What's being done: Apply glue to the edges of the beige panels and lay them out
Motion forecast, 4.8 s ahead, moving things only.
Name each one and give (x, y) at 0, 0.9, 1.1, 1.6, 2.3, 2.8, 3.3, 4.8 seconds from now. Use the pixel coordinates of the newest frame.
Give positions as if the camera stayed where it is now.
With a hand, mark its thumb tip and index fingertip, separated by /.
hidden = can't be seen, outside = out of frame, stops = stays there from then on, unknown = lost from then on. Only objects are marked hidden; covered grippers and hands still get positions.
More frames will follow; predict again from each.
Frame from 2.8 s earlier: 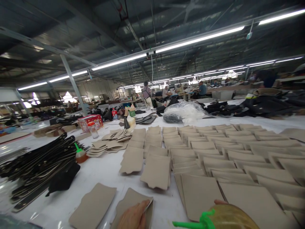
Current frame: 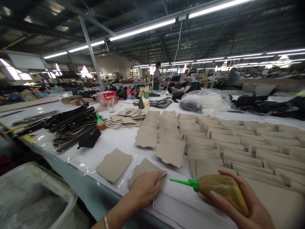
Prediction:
glue bottle with green nozzle: (220, 192) (194, 185) (195, 186) (198, 186) (198, 187) (198, 194) (197, 197) (198, 193)
right hand: (211, 188)/(218, 172) (187, 185)/(191, 170) (189, 185)/(194, 170) (191, 184)/(196, 170) (192, 187)/(197, 173) (192, 193)/(196, 177) (191, 201)/(196, 183) (192, 194)/(197, 179)

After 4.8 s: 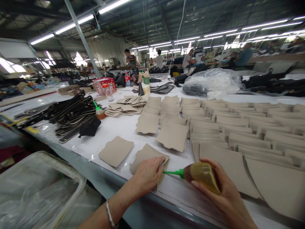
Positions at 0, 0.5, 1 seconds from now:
glue bottle with green nozzle: (201, 176) (203, 171) (203, 170)
right hand: (195, 178)/(201, 163) (197, 174)/(203, 159) (197, 172)/(203, 158)

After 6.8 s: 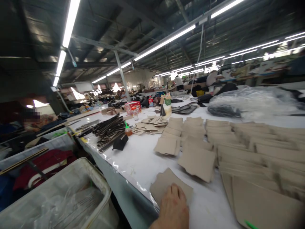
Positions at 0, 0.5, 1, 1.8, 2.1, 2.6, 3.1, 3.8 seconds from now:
glue bottle with green nozzle: hidden outside outside (223, 209) (224, 207) (227, 209) (228, 207) (226, 215)
beige shaped panel: (171, 188) (168, 187) (168, 185) stops
left hand: (181, 204)/(179, 189) (180, 208)/(179, 198) (176, 189)/(181, 193) (179, 192)/(188, 190) (180, 191)/(188, 190) (180, 191)/(189, 188) (180, 191)/(190, 189) (180, 192)/(188, 187)

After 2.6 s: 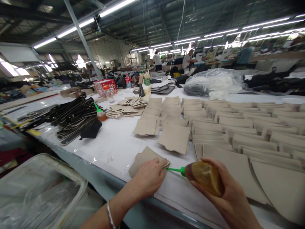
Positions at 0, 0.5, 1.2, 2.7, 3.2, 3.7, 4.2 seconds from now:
glue bottle with green nozzle: (203, 177) (204, 174) (203, 182) (201, 191) (202, 191) (205, 184) (205, 176)
right hand: (196, 176)/(202, 161) (198, 176)/(204, 161) (195, 185)/(201, 169) (195, 193)/(200, 174) (197, 191)/(201, 172) (197, 188)/(204, 170) (197, 177)/(204, 161)

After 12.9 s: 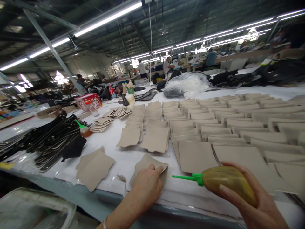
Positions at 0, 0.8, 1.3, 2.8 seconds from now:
glue bottle with green nozzle: (227, 184) (197, 177) (198, 173) (196, 185)
left hand: (157, 180)/(163, 175) (159, 178)/(166, 172) (161, 178)/(167, 172) (160, 179)/(165, 168)
right hand: (220, 182)/(223, 165) (189, 179)/(193, 161) (190, 174)/(196, 159) (189, 190)/(192, 171)

